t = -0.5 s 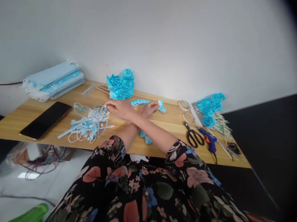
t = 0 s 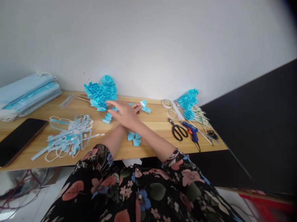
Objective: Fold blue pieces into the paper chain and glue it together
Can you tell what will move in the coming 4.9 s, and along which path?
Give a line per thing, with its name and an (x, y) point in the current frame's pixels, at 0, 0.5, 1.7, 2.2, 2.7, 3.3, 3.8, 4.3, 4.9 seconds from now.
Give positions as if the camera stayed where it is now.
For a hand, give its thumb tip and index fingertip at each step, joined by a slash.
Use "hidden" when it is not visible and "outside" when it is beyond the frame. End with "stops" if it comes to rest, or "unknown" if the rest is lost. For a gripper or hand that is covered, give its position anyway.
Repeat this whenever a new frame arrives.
folded blue petal piece: (143, 104) (146, 105) (146, 108) (146, 106) (145, 107) (145, 107) (145, 107) (145, 107) (147, 109)
right hand: (110, 110)/(106, 104) (148, 104)/(147, 106) (148, 109)/(146, 111) (147, 110)/(145, 110) (147, 111)/(145, 110) (146, 111)/(144, 110) (147, 111)/(144, 110) (147, 110)/(144, 110) (150, 107)/(147, 106)

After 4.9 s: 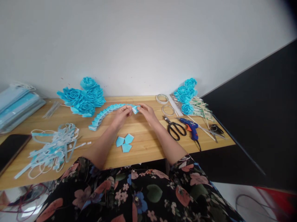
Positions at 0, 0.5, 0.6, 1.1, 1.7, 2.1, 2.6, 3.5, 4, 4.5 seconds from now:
folded blue petal piece: (135, 110) (135, 110) (135, 110) (137, 110) (136, 110) (140, 107) (143, 104) (134, 112) (134, 112) (143, 123)
left hand: (132, 108)/(130, 112) (133, 107)/(131, 108) (133, 107)/(133, 108) (134, 110)/(137, 109) (133, 110)/(134, 110) (132, 106)/(132, 107) (66, 130)/(68, 131) (119, 118)/(121, 115) (131, 114)/(130, 115) (128, 111)/(129, 114)
right hand: (138, 107)/(136, 106) (137, 110)/(137, 111) (137, 109)/(137, 111) (138, 109)/(139, 111) (137, 109)/(139, 112) (143, 105)/(144, 108) (144, 104)/(144, 105) (135, 110)/(134, 110) (136, 109)/(134, 109) (143, 103)/(140, 104)

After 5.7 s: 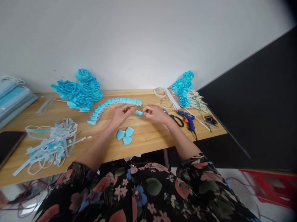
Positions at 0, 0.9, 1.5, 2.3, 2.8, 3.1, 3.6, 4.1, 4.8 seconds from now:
folded blue petal piece: (139, 113) (131, 104) (151, 96) (144, 104) stops
left hand: (134, 109)/(135, 107) (127, 104)/(127, 107) (130, 110)/(133, 107) (133, 109)/(136, 107) stops
right hand: (145, 114)/(144, 114) (137, 107)/(136, 108) (152, 96)/(153, 100) (147, 104)/(148, 107) (146, 104)/(147, 108) (146, 104)/(147, 109) (146, 104)/(146, 108) (147, 105)/(146, 108) (147, 104)/(140, 103)

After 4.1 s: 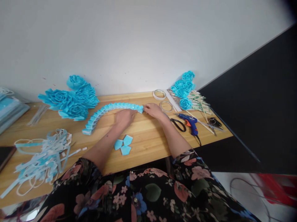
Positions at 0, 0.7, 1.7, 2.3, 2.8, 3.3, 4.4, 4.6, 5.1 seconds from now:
folded blue petal piece: (128, 141) (128, 141) (128, 141) (128, 141) (128, 141) (128, 141) (128, 141) (128, 141) (134, 134)
left hand: (133, 113)/(137, 111) (132, 114)/(136, 112) (133, 114)/(137, 111) (132, 114)/(137, 111) (132, 114)/(136, 111) (132, 113)/(136, 111) (131, 109)/(132, 112) (131, 108)/(130, 114) (132, 110)/(131, 115)
right hand: (145, 109)/(145, 112) (145, 108)/(138, 108) (145, 108)/(138, 108) (147, 108)/(140, 109) (147, 107)/(140, 107) (146, 107)/(139, 107) (136, 119)/(134, 119) (129, 137)/(127, 135) (136, 133)/(139, 131)

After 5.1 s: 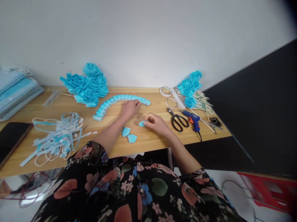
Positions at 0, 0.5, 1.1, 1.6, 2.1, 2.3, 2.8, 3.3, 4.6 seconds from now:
folded blue petal piece: (142, 124) (155, 115) (156, 113) (155, 113) (155, 113) (155, 113) (149, 104) (141, 106) (143, 107)
folded blue petal piece: (132, 139) (132, 139) (132, 139) (131, 139) (141, 120) stops
left hand: (140, 103)/(138, 108) (141, 105)/(139, 108) (141, 106)/(141, 106) (137, 141)/(139, 128) (144, 121)/(145, 115) (148, 115)/(148, 111) (146, 105)/(145, 110) (140, 105)/(139, 108) (142, 109)/(140, 111)
right hand: (144, 123)/(146, 122) (157, 114)/(155, 110) (160, 113)/(155, 109) (160, 112)/(154, 108) (159, 112)/(155, 107) (158, 111)/(157, 105) (149, 106)/(148, 93) (146, 102)/(143, 94) (146, 105)/(143, 101)

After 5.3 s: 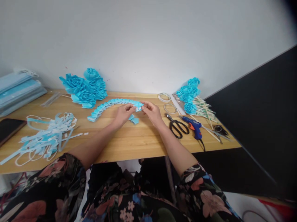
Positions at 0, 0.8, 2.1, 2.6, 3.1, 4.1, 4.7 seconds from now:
left hand: (136, 108)/(133, 111) (137, 107)/(134, 109) (133, 105)/(132, 104) (136, 108)/(137, 108) (136, 108)/(137, 109) (135, 110)/(137, 110) (133, 103)/(133, 103)
right hand: (142, 107)/(140, 103) (139, 109)/(138, 109) (141, 107)/(141, 109) (140, 109)/(139, 110) stops

